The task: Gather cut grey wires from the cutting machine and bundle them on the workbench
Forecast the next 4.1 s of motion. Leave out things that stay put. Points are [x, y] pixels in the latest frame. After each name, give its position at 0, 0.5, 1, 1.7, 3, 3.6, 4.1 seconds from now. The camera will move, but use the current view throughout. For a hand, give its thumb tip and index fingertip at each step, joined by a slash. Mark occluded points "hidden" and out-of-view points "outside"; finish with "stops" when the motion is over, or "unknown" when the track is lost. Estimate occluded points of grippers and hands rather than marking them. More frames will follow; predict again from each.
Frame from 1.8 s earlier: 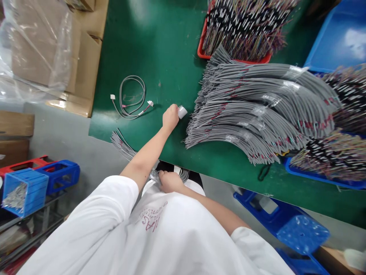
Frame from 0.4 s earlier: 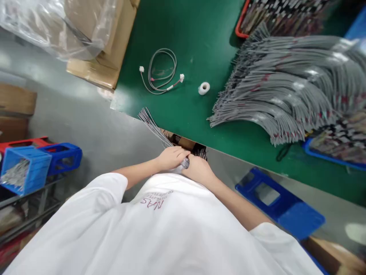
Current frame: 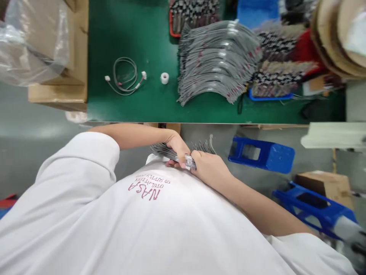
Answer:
taped bundle of grey wires: [188, 161] [289, 229] outside outside outside outside outside
left hand: [185, 170]/[179, 169] [275, 226]/[292, 222] outside outside outside outside outside
right hand: [192, 168]/[193, 161] [289, 239]/[306, 219] outside outside outside outside outside

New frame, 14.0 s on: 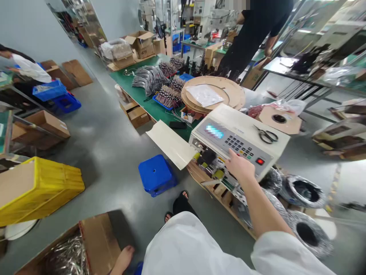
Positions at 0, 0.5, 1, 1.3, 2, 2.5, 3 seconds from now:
blue plastic stool: [157, 174] [155, 157] [152, 158] [148, 162] [151, 165] [149, 170] [149, 170]

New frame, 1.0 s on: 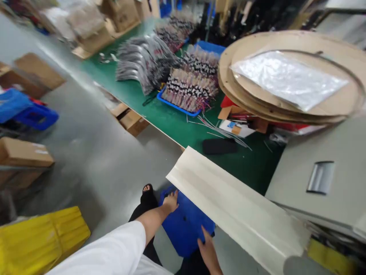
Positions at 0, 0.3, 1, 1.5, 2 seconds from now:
blue plastic stool: [186, 223] [175, 220] [179, 219] [181, 235] [181, 235]
left hand: [180, 206]/[178, 197] [165, 210]/[165, 203] [177, 211]/[176, 208] [175, 228]/[177, 221] [196, 248]/[206, 246]
right hand: [200, 240]/[200, 223] [195, 225]/[200, 213] [188, 226]/[186, 223] [201, 225]/[200, 218] [202, 242]/[202, 235]

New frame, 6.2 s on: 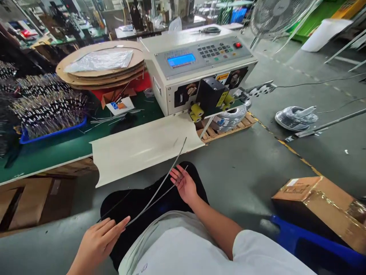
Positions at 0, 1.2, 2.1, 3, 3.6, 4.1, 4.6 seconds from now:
loose bunch of cut grey wires: [152, 203] [146, 213] [155, 207] [147, 215] [147, 216] [162, 202] [162, 204]
left hand: [118, 229]/[129, 217] [112, 241]/[111, 229] [141, 167]/[135, 154] [117, 245]/[126, 236] [121, 251]/[127, 241] unknown
right hand: [184, 170]/[178, 167] [184, 175]/[183, 174] [181, 175]/[178, 174] [179, 176]/[174, 173] [179, 178]/[176, 177] [183, 175]/[180, 175] [181, 175]/[178, 173]

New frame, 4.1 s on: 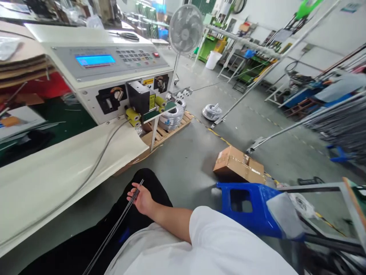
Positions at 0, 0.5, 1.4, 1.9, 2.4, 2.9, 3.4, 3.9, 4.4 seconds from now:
loose bunch of cut grey wires: [116, 228] [116, 230] [98, 252] [97, 248] [98, 249] [92, 257] [100, 249] [113, 231] [100, 245]
right hand: [137, 184]/[134, 185] [134, 185]/[132, 184] [132, 185]/[127, 186] [133, 186]/[127, 183] [130, 189]/[127, 187] [132, 188]/[131, 190] [130, 187]/[129, 189] [131, 186]/[129, 189] [129, 187]/[126, 188]

